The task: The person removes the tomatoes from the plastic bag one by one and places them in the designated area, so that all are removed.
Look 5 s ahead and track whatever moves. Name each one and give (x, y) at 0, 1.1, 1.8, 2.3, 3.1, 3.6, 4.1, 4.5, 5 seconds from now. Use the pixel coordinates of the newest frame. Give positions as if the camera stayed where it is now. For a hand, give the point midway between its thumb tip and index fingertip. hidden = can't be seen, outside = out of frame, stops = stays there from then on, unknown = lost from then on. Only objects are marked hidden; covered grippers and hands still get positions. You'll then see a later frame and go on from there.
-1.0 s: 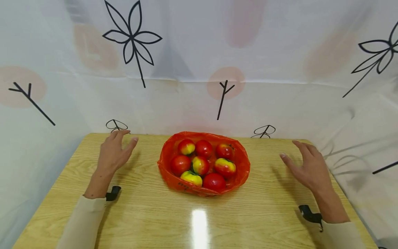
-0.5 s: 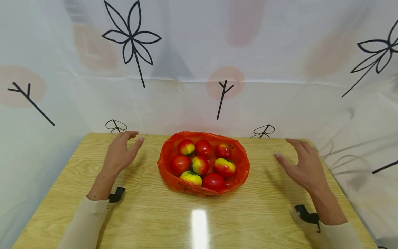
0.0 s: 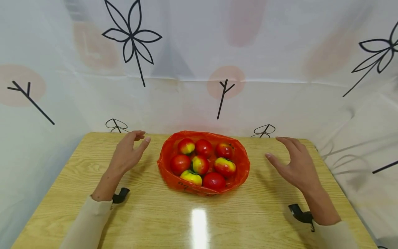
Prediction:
red and yellow tomato: (225, 167) (225, 167) (225, 167) (225, 167) (225, 167) (223, 166) (223, 165) (225, 161) (229, 154)
left hand: (152, 136) (168, 139) (176, 141) (179, 141) (174, 141) stops
right hand: (278, 148) (260, 151) (245, 152) (231, 155) (225, 168) (227, 170) (227, 168) (230, 162) (235, 155)

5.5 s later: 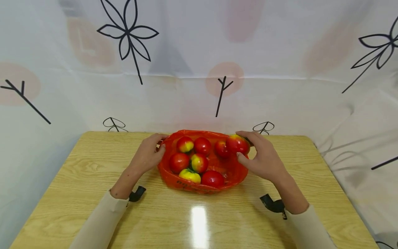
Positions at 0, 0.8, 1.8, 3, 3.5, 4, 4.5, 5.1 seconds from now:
red and yellow tomato: (238, 145) (252, 137) (255, 143) stops
right hand: (243, 145) (259, 137) (262, 141) (263, 137) (257, 137) (250, 142) (241, 150) (230, 159)

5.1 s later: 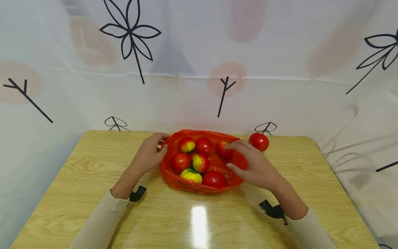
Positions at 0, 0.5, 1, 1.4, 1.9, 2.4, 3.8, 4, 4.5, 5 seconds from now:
right hand: (232, 160) (224, 169) (221, 175) (218, 178) (217, 181) (216, 184) (215, 183) (216, 183) (217, 180) (220, 177)

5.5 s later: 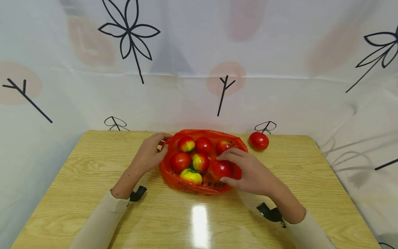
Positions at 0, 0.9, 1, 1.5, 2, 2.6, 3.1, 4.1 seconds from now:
red tomato: (221, 169) (231, 161) (233, 160) (241, 155) (248, 150) (258, 146) (265, 143) (281, 142)
right hand: (225, 172) (235, 164) (237, 162) (246, 157) (252, 152) (262, 147) (270, 144) (285, 142)

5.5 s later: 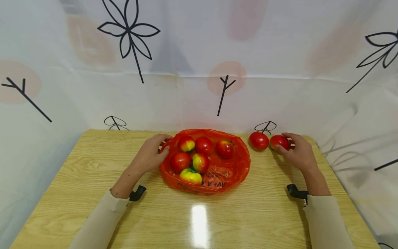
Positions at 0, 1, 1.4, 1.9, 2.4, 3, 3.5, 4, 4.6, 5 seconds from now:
right hand: (286, 141) (281, 136) (276, 135) (267, 138) (254, 143) (235, 152) (220, 160) (209, 163) (206, 165) (205, 165)

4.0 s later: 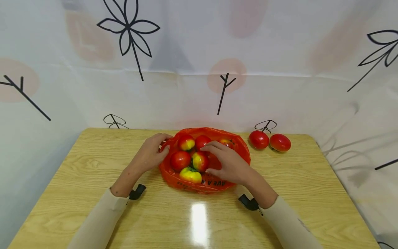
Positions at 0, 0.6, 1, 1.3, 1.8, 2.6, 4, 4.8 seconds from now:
red and yellow tomato: (200, 161) (200, 161) (200, 161) (201, 162) (203, 162) (207, 158) (233, 144) (255, 143)
right hand: (209, 162) (206, 164) (205, 164) (205, 165) (207, 165) (211, 159) (238, 145) (258, 143)

